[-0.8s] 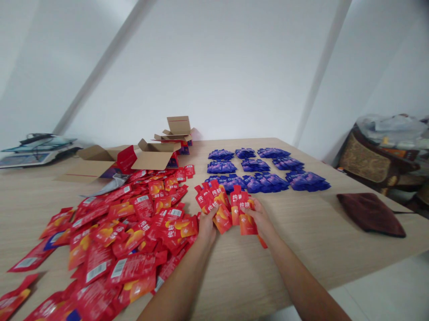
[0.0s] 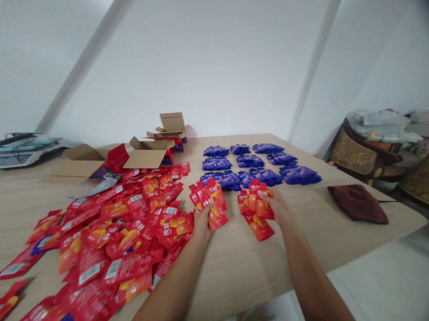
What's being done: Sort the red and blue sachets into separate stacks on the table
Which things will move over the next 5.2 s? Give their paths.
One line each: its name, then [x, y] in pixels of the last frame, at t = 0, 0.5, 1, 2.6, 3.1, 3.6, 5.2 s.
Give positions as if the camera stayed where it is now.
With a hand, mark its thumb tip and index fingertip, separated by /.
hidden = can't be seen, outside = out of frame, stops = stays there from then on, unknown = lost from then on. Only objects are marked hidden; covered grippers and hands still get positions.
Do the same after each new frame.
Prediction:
large bunch of red sachets: [210, 203] [211, 203] [213, 204] [220, 211] [225, 214] [251, 209] [242, 203]
small bunch of red sachets: [260, 200] [251, 203] [244, 203] hidden hidden hidden hidden
left hand: [214, 202]/[211, 199] [216, 203]/[212, 199] [219, 203]/[215, 200] [221, 205]/[221, 204] [227, 209]/[225, 201] [252, 219]/[247, 197] [247, 218]/[239, 195]
right hand: [259, 195]/[263, 188] [250, 198]/[254, 191] [242, 198]/[243, 194] unknown

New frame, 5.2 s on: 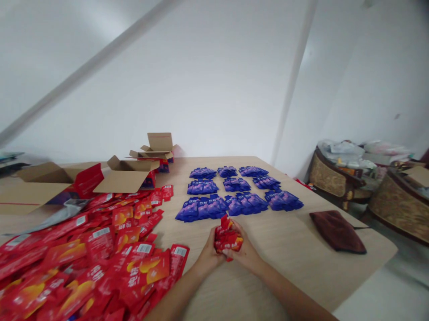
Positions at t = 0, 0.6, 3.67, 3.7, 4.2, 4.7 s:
large bunch of red sachets: [228, 238] [227, 239] [303, 224] stops
left hand: [233, 257]/[225, 228] [236, 255]/[223, 223] [310, 246]/[289, 219] [310, 247]/[289, 219] [313, 244]/[296, 219] [309, 243]/[297, 222]
right hand: [226, 253]/[231, 223] [228, 248]/[229, 225] [315, 217]/[308, 213] [315, 217]/[308, 213] [317, 219]/[312, 215] [319, 221]/[315, 217]

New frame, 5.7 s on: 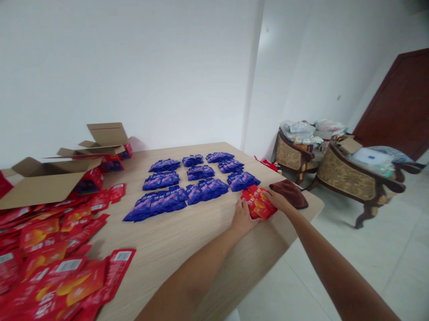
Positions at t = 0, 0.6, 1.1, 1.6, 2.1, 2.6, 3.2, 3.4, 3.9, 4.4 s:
left hand: [262, 221]/[250, 202] [257, 218]/[250, 199] [266, 221]/[255, 200] [262, 219]/[255, 201] [263, 222]/[255, 203] [261, 224]/[258, 208] [259, 222]/[257, 210] [259, 221]/[257, 209] [259, 222]/[253, 210] [252, 219]/[251, 207]
right hand: [265, 194]/[261, 193] [264, 194]/[263, 191] [268, 193]/[263, 193] [266, 194]/[262, 192] [275, 192]/[269, 191] [278, 195]/[274, 192] [268, 200]/[265, 197] [265, 206]/[264, 201] [265, 207]/[266, 202] [262, 209]/[261, 200]

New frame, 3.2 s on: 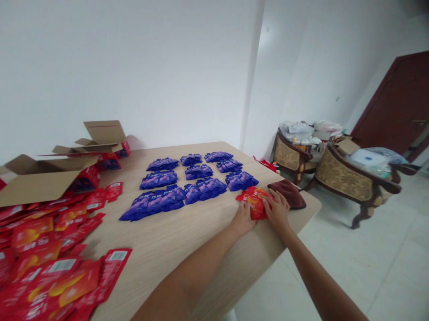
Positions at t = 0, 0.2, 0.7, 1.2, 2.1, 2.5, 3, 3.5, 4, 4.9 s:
large bunch of red sachets: [255, 202] [255, 202] [256, 202] [253, 203] [254, 202] [257, 207] [246, 210] stops
red sachets with barcode: [114, 267] [114, 267] [114, 267] [114, 267] [114, 267] [114, 267] [114, 267] [120, 256] [127, 243] [158, 227]
red sachet: hidden hidden hidden hidden hidden hidden hidden hidden [71, 212] [129, 240]
left hand: [257, 222]/[255, 210] [257, 222]/[255, 209] [257, 223]/[251, 210] [250, 220]/[249, 207] [251, 223]/[248, 206] [236, 230]/[235, 212] [73, 249]/[64, 243] [63, 259]/[57, 246] [63, 209]/[55, 199] [122, 246]/[118, 236]
right hand: [266, 201]/[264, 197] [263, 206]/[262, 201] [264, 207]/[265, 202] [260, 210]/[260, 201] [255, 216]/[254, 202] [236, 214]/[235, 200] [128, 285]/[128, 259] unknown

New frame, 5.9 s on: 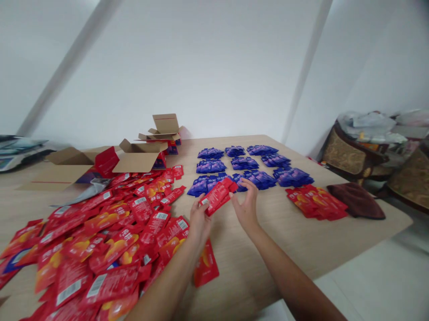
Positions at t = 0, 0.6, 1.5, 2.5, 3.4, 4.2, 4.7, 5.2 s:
red sachets with barcode: [219, 195] [273, 183] [312, 186] hidden hidden hidden hidden hidden
handful of red sachets: [206, 264] [206, 264] [206, 264] [206, 264] [206, 264] [209, 243] [213, 225] [210, 221]
left hand: [211, 202]/[207, 194] [250, 222]/[250, 218] [244, 226]/[245, 225] [243, 227]/[244, 226] [207, 215]/[207, 215] [179, 246]/[183, 223] [194, 224]/[186, 208] [191, 237]/[186, 219]
right hand: [230, 196]/[235, 183] [264, 191]/[274, 178] [311, 192]/[324, 186] [291, 196]/[299, 188] [241, 223]/[239, 205] [207, 267]/[201, 243] [209, 231]/[211, 220] [209, 218]/[209, 214]

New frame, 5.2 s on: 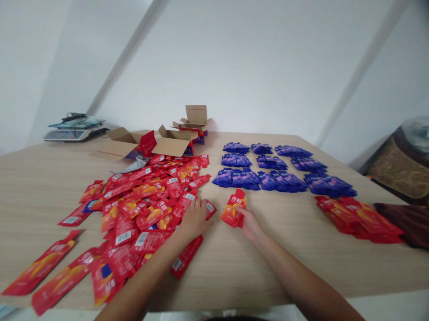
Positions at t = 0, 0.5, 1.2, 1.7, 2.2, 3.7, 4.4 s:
handful of red sachets: [235, 210] [238, 207] [225, 220] [238, 197] [237, 203] [240, 206] [237, 205]
left hand: [215, 219]/[211, 203] [206, 196]/[209, 193] [202, 185]/[204, 183] [218, 192]/[220, 194] [235, 203]/[235, 197] [246, 211]/[243, 204] [241, 208]/[241, 204]
right hand: [234, 206]/[234, 203] [239, 204]/[236, 198] [236, 224]/[231, 222] [245, 195]/[248, 188] [238, 202]/[240, 193] unknown

